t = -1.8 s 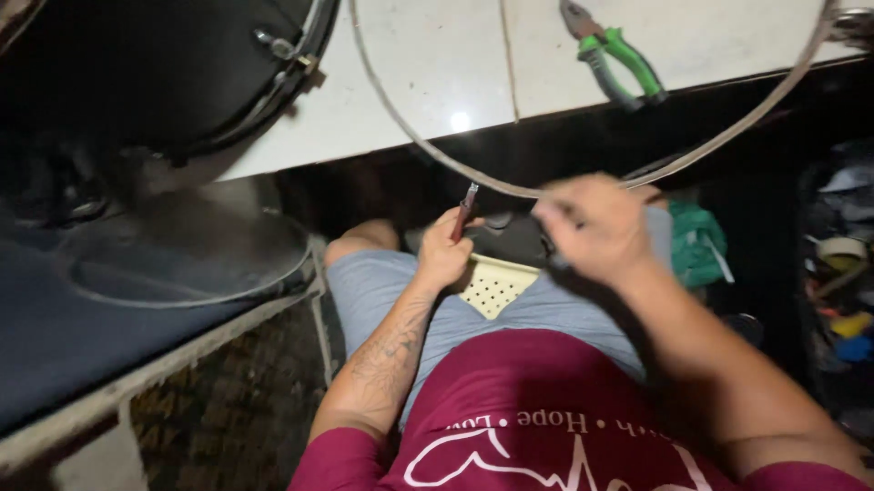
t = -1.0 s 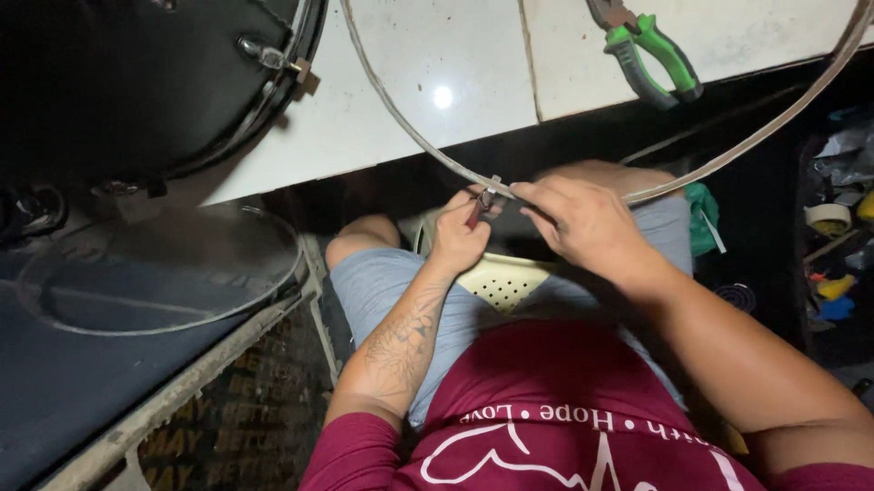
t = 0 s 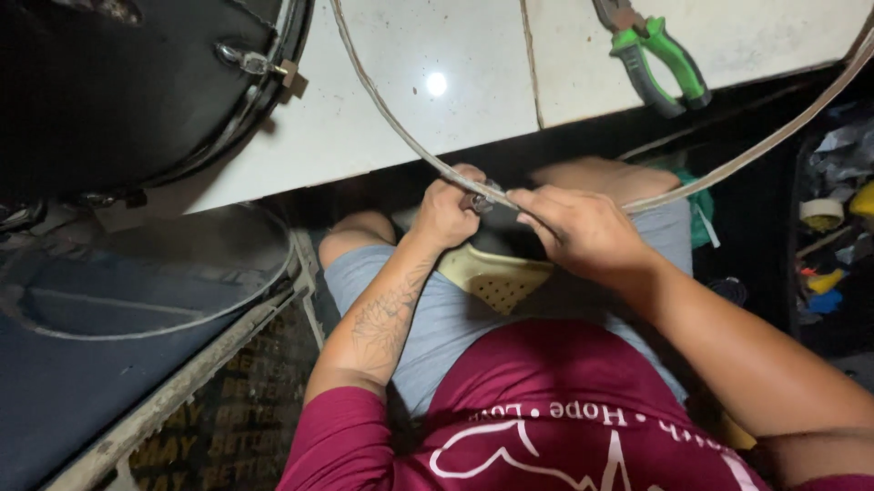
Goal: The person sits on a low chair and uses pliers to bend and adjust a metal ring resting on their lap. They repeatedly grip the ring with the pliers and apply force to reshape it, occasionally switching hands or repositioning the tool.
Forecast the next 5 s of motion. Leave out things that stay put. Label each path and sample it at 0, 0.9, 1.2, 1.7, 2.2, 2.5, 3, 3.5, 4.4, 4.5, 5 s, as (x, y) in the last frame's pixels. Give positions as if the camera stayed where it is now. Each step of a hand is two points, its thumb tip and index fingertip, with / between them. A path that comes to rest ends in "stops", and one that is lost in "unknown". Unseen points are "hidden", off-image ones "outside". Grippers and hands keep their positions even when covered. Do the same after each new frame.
large thin metal ring: (503, 198) (496, 196) (491, 195) (498, 193) (501, 186) (518, 189) (521, 189) (520, 188) (531, 189) stops
red-handled pliers: (475, 200) (472, 212) (467, 210) (494, 220) (484, 221) (482, 221) (497, 209) (493, 208) (511, 211) (516, 212) (506, 212)
left hand: (470, 202)/(488, 182) (466, 239)/(472, 231) (472, 237)/(471, 229) (498, 240)/(506, 225) (494, 248)/(493, 250) (490, 249)/(490, 241) (501, 226)/(498, 220) (493, 226)/(495, 222) (515, 229)/(516, 217) (520, 224)/(526, 206) (508, 234)/(506, 229)
right hand: (518, 219)/(507, 200) (520, 219)/(514, 203) (522, 222)/(516, 200) (542, 225)/(530, 201) (530, 215)/(525, 192) (558, 219)/(559, 192) (567, 222)/(562, 203) (562, 217)/(561, 199) (574, 222)/(569, 201) stops

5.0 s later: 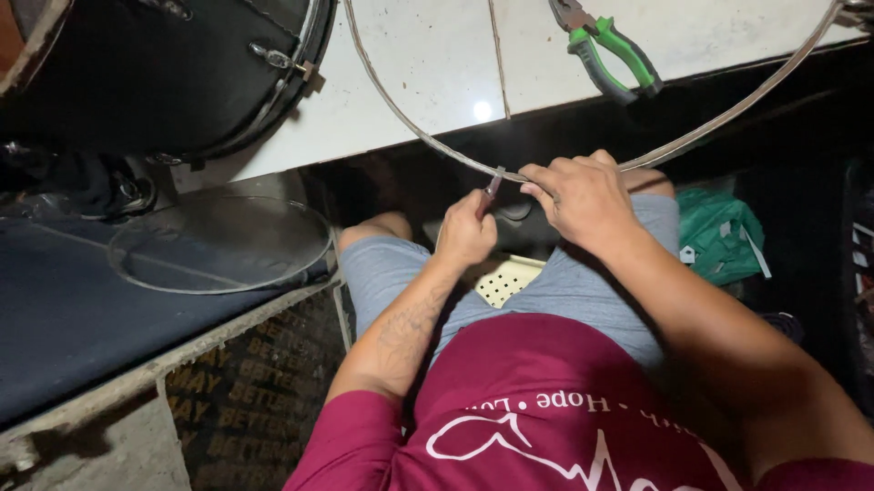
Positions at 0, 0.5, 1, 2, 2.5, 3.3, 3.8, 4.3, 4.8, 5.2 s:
large thin metal ring: (513, 176) (524, 174) (543, 177) (531, 172) stops
red-handled pliers: (488, 196) (470, 204) (477, 205) (479, 198) (460, 193) (449, 205) (459, 202) (462, 198) stops
green-handled pliers: (601, 48) (601, 48) (601, 48) (596, 41) outside (595, 254) (593, 233) (596, 228) (604, 227) (604, 227)
left hand: (488, 217)/(487, 212) (476, 234)/(478, 221) (492, 231)/(498, 216) (497, 223)/(499, 206) (479, 216)/(480, 198) (472, 230)/(472, 210) (483, 229)/(484, 211) (484, 224)/(486, 207) (476, 224)/(478, 206) (474, 222)/(481, 205)
right hand: (523, 188)/(523, 175) (555, 194)/(557, 160) (649, 169)/(669, 129) (604, 97)/(613, 81) outside/(663, 16) (588, 306)/(577, 266) (577, 281)/(575, 239) (568, 272)/(572, 236) (578, 261)/(597, 223) (574, 254)/(579, 244)

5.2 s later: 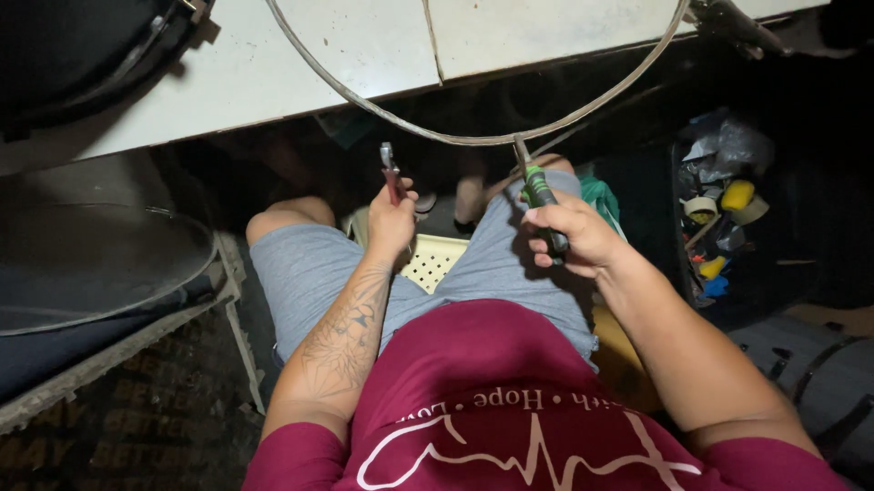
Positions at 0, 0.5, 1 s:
red-handled pliers: (392, 177) (434, 174) (434, 159)
left hand: (407, 203)/(412, 186) (436, 190)/(437, 175) (439, 153)/(444, 140)

